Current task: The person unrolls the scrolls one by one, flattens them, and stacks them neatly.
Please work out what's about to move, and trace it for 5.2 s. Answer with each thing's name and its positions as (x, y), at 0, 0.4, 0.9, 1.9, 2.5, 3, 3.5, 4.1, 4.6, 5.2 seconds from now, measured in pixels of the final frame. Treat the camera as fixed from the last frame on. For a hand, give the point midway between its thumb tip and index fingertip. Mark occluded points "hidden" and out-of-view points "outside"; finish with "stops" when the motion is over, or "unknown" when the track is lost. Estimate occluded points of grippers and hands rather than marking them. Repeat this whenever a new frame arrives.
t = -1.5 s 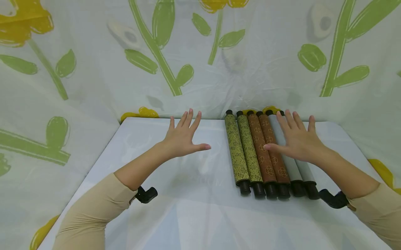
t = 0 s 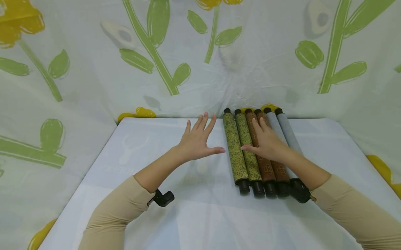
green patterned scroll: (242, 148) (242, 148) (242, 148) (242, 148) (242, 148) (241, 148) (239, 148) (235, 152) (231, 155) (223, 155)
right hand: (247, 132) (245, 135) (243, 138) (239, 143) (238, 144) (237, 144) (236, 146) (232, 148) (230, 151) (220, 151)

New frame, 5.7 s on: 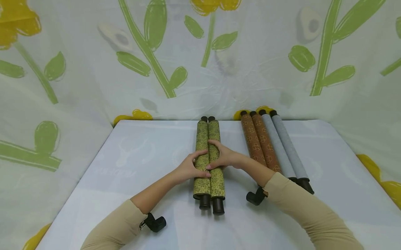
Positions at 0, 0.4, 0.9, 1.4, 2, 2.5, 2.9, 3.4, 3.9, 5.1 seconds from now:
green patterned scroll: (209, 158) (198, 157) (185, 156) (181, 153) stops
left hand: (208, 162) (198, 161) (183, 161) (179, 157) (178, 156) (180, 154) (179, 155) (173, 154) (176, 154) (172, 156)
right hand: (206, 153) (196, 152) (182, 152) (179, 148) (181, 148) (181, 148) (183, 148) (189, 147) (186, 149) (191, 149)

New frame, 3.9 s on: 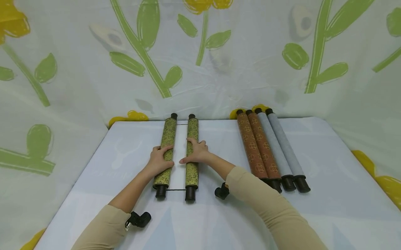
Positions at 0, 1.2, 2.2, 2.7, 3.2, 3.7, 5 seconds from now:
left hand: (172, 154) (168, 156) (164, 157) (159, 157) (155, 156) (156, 156) (150, 156)
right hand: (182, 149) (187, 149) (195, 149) (193, 150) (198, 149) (199, 148) (203, 147)

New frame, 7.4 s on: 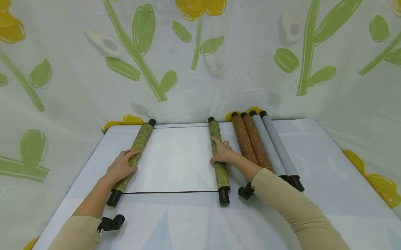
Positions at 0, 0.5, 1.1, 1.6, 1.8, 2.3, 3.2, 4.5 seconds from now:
left hand: (136, 159) (133, 158) (133, 158) (132, 160) (129, 159) (130, 159) (124, 158) (114, 157)
right hand: (209, 149) (210, 149) (209, 149) (211, 150) (212, 150) (210, 150) (218, 148) (211, 147)

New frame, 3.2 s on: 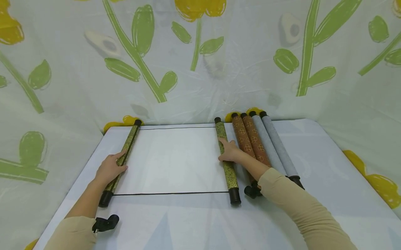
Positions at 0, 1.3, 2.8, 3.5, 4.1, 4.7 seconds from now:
left hand: (124, 159) (114, 158) (105, 162) (102, 162) (99, 162) (99, 160)

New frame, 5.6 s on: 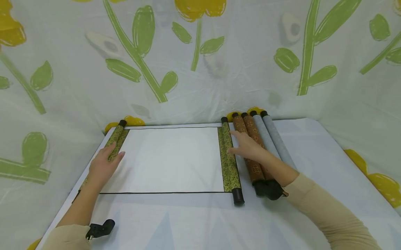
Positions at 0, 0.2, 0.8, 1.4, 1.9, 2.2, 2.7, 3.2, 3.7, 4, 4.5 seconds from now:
left hand: (117, 148) (123, 148) (144, 146) (161, 150) (178, 149) (194, 150) (215, 153) (235, 154) (249, 153) (255, 157) (257, 159)
right hand: (228, 141) (229, 141) (241, 140) (254, 141) (255, 147) (254, 149) (253, 151) (254, 151) (255, 150) (254, 150) (251, 150)

